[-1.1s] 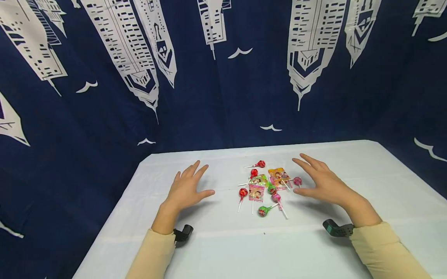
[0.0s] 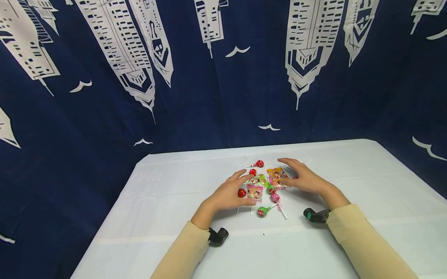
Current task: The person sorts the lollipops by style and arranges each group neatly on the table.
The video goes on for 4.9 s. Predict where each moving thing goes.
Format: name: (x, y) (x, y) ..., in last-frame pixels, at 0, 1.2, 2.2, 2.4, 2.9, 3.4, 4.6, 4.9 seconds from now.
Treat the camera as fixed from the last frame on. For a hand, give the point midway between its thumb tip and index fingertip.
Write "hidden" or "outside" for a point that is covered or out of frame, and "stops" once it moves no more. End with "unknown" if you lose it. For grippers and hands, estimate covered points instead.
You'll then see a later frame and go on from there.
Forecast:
pink flat-wrapped lollipop: (255, 193) (255, 193) (255, 193) (255, 193) (256, 193) (256, 194) (251, 184) (241, 178)
left hand: (259, 188) (260, 191) (256, 192) (257, 193) (257, 194) (257, 196) (253, 186) (243, 181)

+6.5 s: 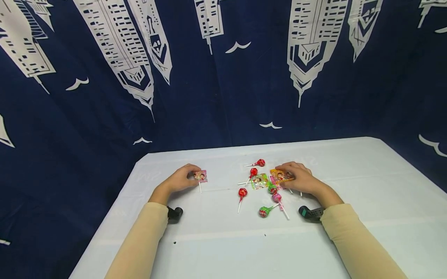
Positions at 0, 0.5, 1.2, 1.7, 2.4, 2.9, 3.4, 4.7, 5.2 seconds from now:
orange flat-wrapped lollipop: (279, 175) (279, 175) (279, 175) (279, 175) (278, 175) (279, 175) (279, 175) (267, 163) (251, 162)
right hand: (283, 176) (283, 176) (285, 176) (284, 175) (282, 175) (282, 175) (283, 176) (269, 164) (252, 163)

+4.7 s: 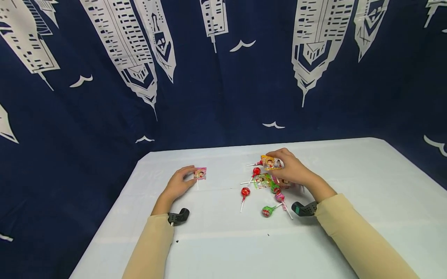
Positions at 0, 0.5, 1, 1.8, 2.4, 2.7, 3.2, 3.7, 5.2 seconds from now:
orange flat-wrapped lollipop: (270, 163) (254, 161) (238, 164) (222, 172) (217, 173) (216, 173) stops
right hand: (272, 164) (255, 162) (240, 165) (225, 173) (220, 173) (219, 173) (216, 173) (215, 172) (214, 170)

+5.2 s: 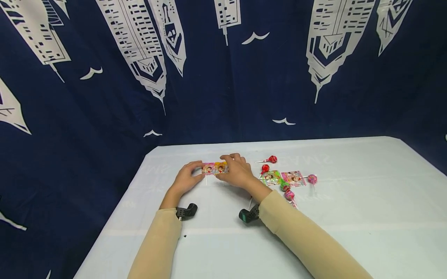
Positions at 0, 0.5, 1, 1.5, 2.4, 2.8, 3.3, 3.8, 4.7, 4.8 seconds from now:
right hand: (223, 166) (231, 164) (254, 165) (273, 167) (279, 177) (279, 181) (279, 179) stops

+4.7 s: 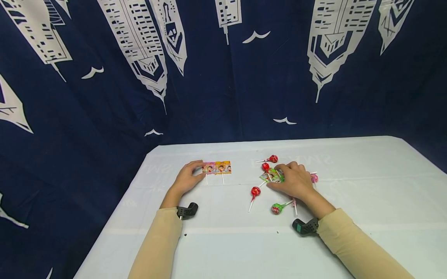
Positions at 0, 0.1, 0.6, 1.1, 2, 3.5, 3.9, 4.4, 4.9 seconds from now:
green flat-wrapped lollipop: (272, 177) (272, 177) (273, 176) (271, 176) (268, 177) (260, 176) (257, 173) (247, 170) (239, 169)
right hand: (277, 176) (277, 176) (277, 177) (276, 176) (274, 177) (270, 173) (266, 168) (255, 162) (248, 160)

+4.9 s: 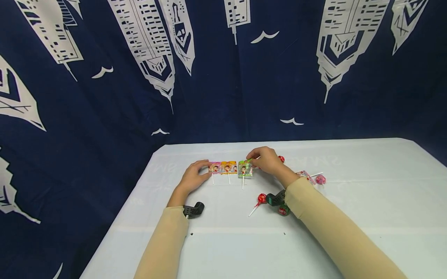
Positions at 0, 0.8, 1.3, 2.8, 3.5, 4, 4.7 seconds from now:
right hand: (254, 161) (256, 164) (252, 168) (253, 158) (266, 163) (275, 166) (290, 165)

